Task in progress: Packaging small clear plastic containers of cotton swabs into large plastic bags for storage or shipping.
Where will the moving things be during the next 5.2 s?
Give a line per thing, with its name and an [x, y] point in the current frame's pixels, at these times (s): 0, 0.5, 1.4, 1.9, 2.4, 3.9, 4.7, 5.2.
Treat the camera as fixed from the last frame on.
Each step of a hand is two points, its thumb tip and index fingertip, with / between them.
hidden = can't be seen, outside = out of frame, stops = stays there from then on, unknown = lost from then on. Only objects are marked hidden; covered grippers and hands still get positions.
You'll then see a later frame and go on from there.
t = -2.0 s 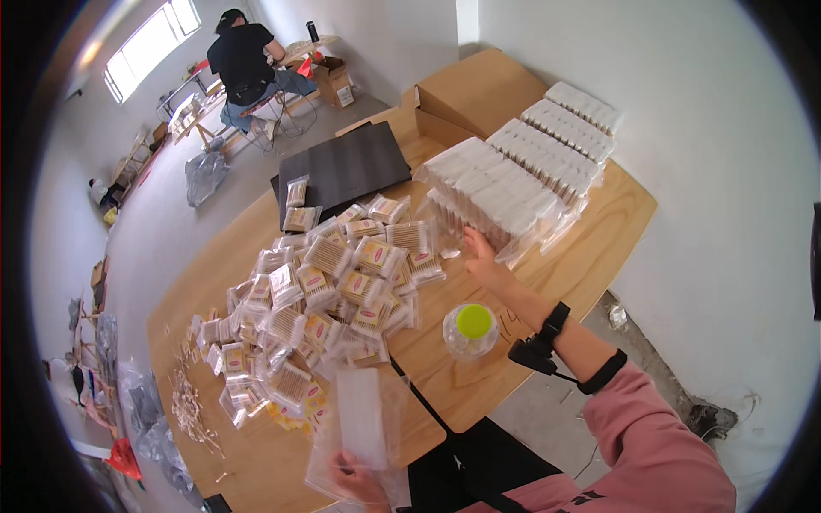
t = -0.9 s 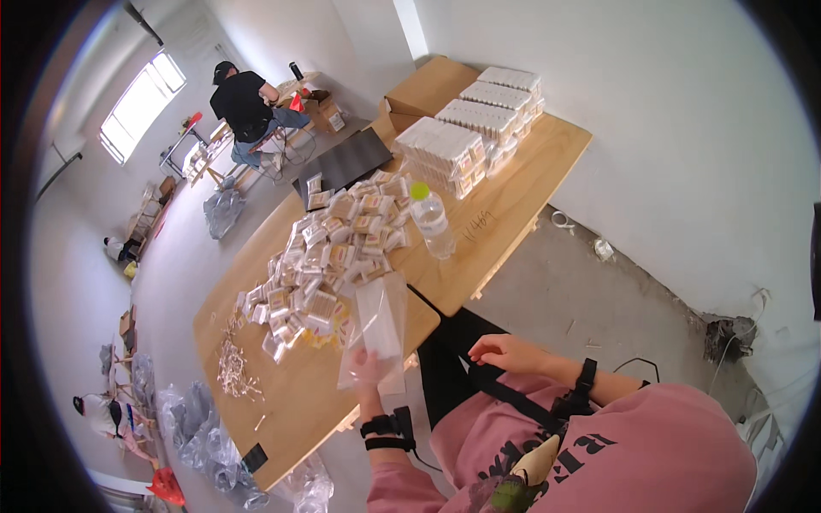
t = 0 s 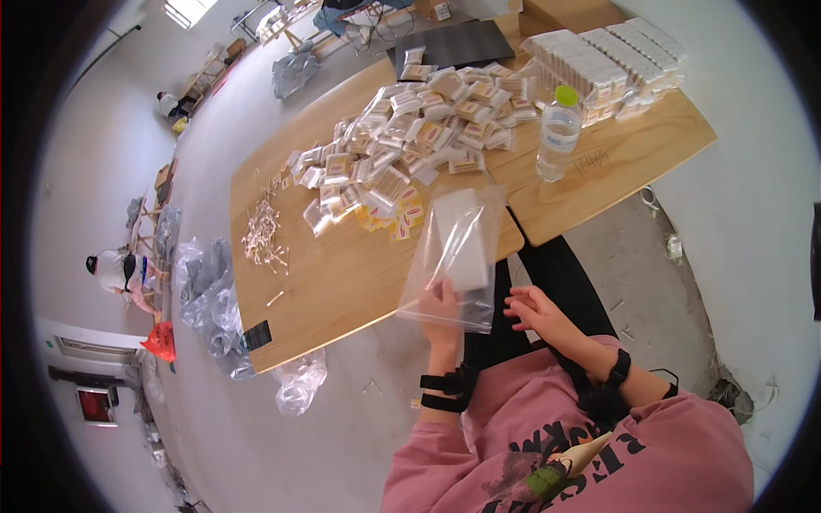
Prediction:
bundle of clear plastic bags: [459, 241] [463, 239] [509, 290] [522, 298] [514, 293] [654, 234] [650, 139] [650, 139]
clear zip bag: hidden hidden hidden hidden hidden [277, 273] [331, 290] [328, 300]
left hand: [450, 282]/[444, 281] [470, 276]/[462, 272] [499, 348]/[497, 339] [514, 340]/[514, 322] [504, 345]/[500, 334] [276, 351]/[283, 339] [349, 341]/[355, 336] [351, 346]/[357, 337]
right hand: [511, 311]/[506, 301] [492, 287]/[488, 279] [536, 258]/[504, 263] [538, 275]/[499, 287] [520, 273]/[496, 279] [657, 229]/[643, 223] [676, 154]/[669, 161] [586, 426]/[569, 429]

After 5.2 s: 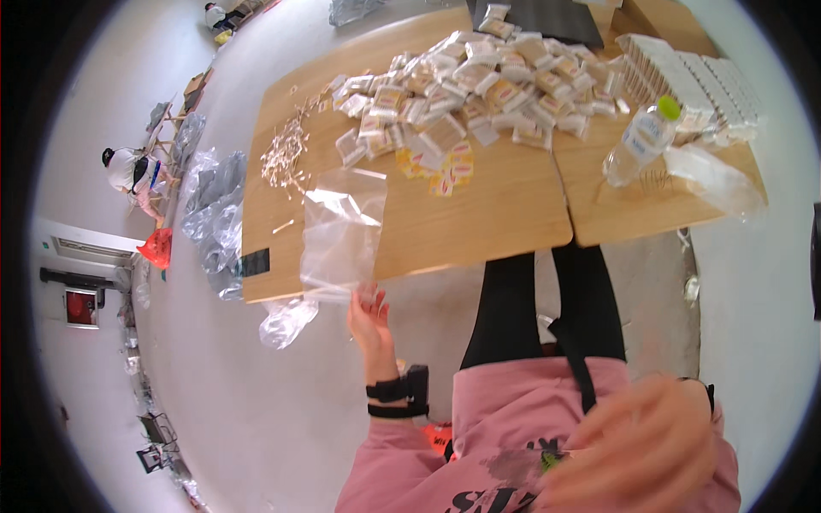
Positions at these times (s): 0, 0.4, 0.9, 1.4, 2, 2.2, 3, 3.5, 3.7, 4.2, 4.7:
clear zip bag: [343, 235] [332, 213] [350, 181] stops
clear zip bag: hidden hidden [252, 210] [480, 363] [478, 390] [480, 379] [510, 326] [555, 347] [570, 343] [594, 319] [604, 301]
left hand: [354, 291]/[363, 282] [326, 260]/[326, 263] [240, 222]/[244, 210] [538, 416]/[535, 403] [538, 421]/[551, 419] [550, 417]/[555, 420] [582, 388]/[576, 383] [599, 440]/[596, 431] [607, 443]/[606, 435] [414, 326]/[397, 318] [332, 352]/[332, 356]
right hand: [635, 482]/[609, 477] outside [584, 386]/[570, 356] [556, 425]/[549, 406] [559, 422]/[554, 411] [561, 422]/[560, 405] [594, 390]/[596, 386] [606, 453]/[605, 437] [622, 444]/[618, 432] [645, 366]/[648, 359] [639, 345]/[642, 338]

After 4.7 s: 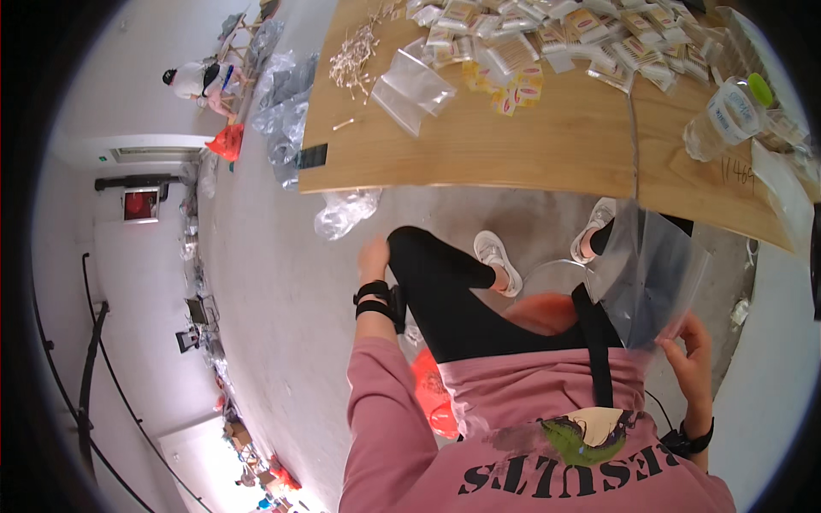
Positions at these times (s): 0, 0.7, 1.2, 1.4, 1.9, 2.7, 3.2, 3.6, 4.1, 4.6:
clear zip bag: [648, 280] [591, 272] [528, 284] [516, 288] [603, 289] [568, 189] [567, 164] [557, 157] [587, 182] [595, 182]
left hand: [386, 246]/[385, 250] [576, 360]/[577, 346] [498, 322]/[502, 337] [483, 321]/[487, 331] [623, 368]/[624, 358] [627, 216]/[620, 215] [598, 178]/[595, 180] [554, 185]/[547, 188] [603, 216]/[594, 190] [599, 213]/[586, 196]
right hand: [664, 343]/[669, 337] [564, 380]/[565, 363] [734, 271]/[741, 280] [654, 293]/[653, 284] [604, 370]/[622, 349] [651, 233]/[649, 231] [639, 164]/[636, 172] [609, 172]/[616, 146] [633, 192]/[637, 181] [631, 191]/[645, 160]

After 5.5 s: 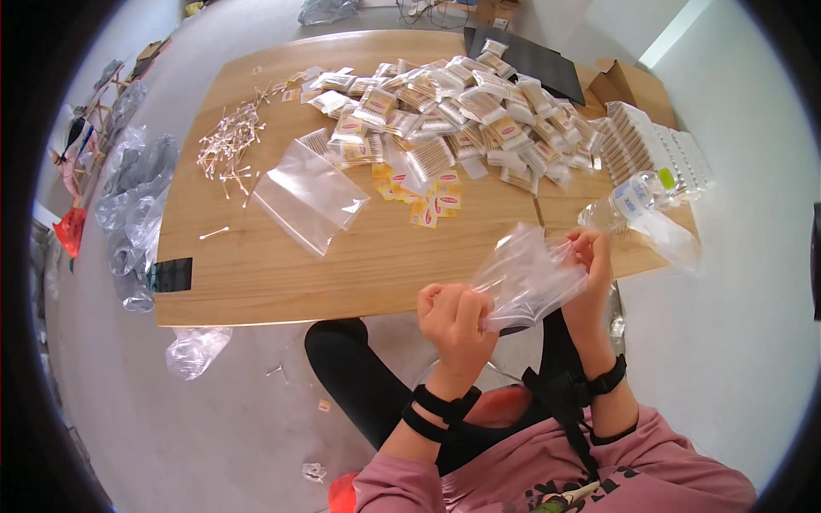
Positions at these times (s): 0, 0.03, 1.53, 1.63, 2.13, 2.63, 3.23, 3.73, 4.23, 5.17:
clear zip bag: [526, 278] [525, 277] [473, 254] [468, 259] [474, 254] [481, 254] [489, 247] [462, 250] [478, 257] [447, 255]
small pack of cotton swabs: [508, 132] [508, 132] [508, 132] [508, 132] [506, 132] [481, 252] [510, 243] [489, 250] [491, 256] [431, 262]
left hand: [486, 301]/[478, 315] [484, 298]/[476, 315] [452, 260]/[426, 265] [446, 262]/[423, 269] [449, 262]/[425, 266] [476, 267]/[457, 271] [534, 281]/[505, 261] [503, 279]/[472, 235] [501, 285]/[478, 229] [521, 300]/[494, 251]
right hand: [558, 250]/[571, 254] [564, 241]/[576, 248] [496, 234]/[494, 207] [481, 236]/[483, 205] [507, 136]/[523, 130] [523, 270]/[516, 259] [530, 260]/[521, 230] [527, 273]/[502, 240] [534, 269]/[510, 250] [458, 277]/[444, 245]

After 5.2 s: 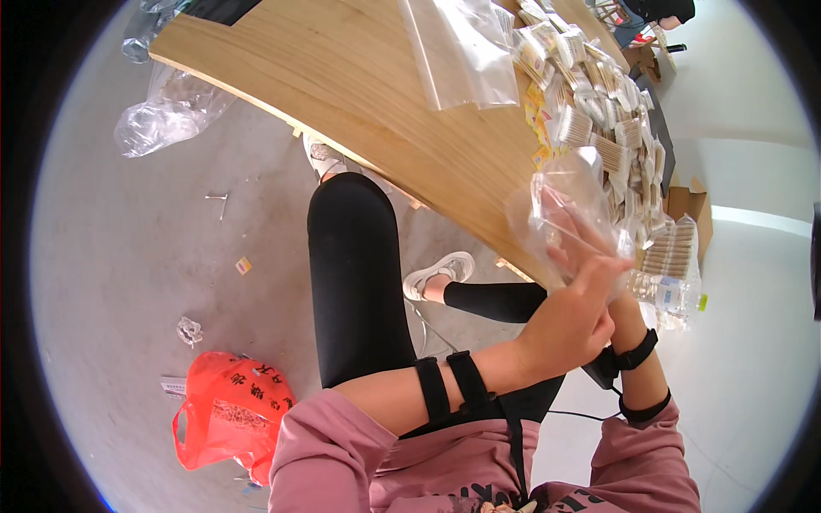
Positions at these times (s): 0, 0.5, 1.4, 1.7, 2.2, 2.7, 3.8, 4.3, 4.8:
clear zip bag: [567, 221] [595, 248] [618, 300] [628, 289] [611, 275] [609, 278] [576, 264] [571, 251] [567, 245]
small pack of cotton swabs: [575, 218] [595, 235] [611, 277] [618, 257] [597, 250] [592, 238] [566, 256] [567, 244] [563, 250]
left hand: [603, 311]/[628, 258] [560, 240]/[559, 200] [588, 337]/[597, 333] [596, 330]/[578, 293] [553, 261]/[557, 249] [576, 285]/[572, 264] [515, 255]/[513, 261] [498, 247]/[500, 255] [560, 286]/[560, 293]
right hand: [550, 245]/[558, 207] [549, 260]/[572, 208] [625, 264]/[597, 244] [624, 275]/[614, 223] [604, 278]/[610, 218] [586, 262]/[603, 214] [550, 240]/[572, 227] [550, 237]/[567, 210] [546, 228]/[561, 205]

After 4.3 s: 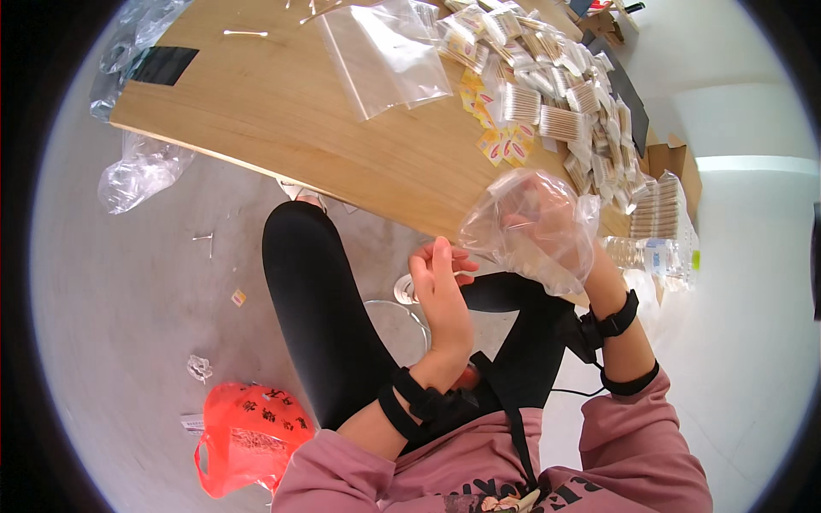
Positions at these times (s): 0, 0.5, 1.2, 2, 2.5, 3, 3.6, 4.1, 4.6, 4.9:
clear zip bag: [531, 231] [526, 226] [563, 231] [572, 248] [528, 252] [529, 244] [512, 234] [512, 222] [522, 232] [528, 230]
small pack of cotton swabs: [520, 224] [518, 230] [532, 214] [557, 225] [495, 237] [494, 216] [481, 199] [478, 189] [506, 184] [503, 186]
left hand: [449, 242]/[456, 249] [525, 268]/[529, 275] [584, 318]/[590, 301] [528, 262]/[534, 244] [539, 269]/[550, 265] [456, 246]/[453, 251] [459, 254]/[449, 253] [519, 259]/[493, 224] [505, 250]/[476, 223] [506, 258]/[475, 230]
right hand: [506, 221]/[519, 190] [501, 212]/[513, 186] [547, 219]/[539, 193] [535, 229]/[534, 208] [507, 225]/[511, 204] [511, 230]/[510, 200] [491, 222]/[494, 188] [493, 234]/[490, 223] [572, 227]/[557, 214] [553, 126]/[584, 126]

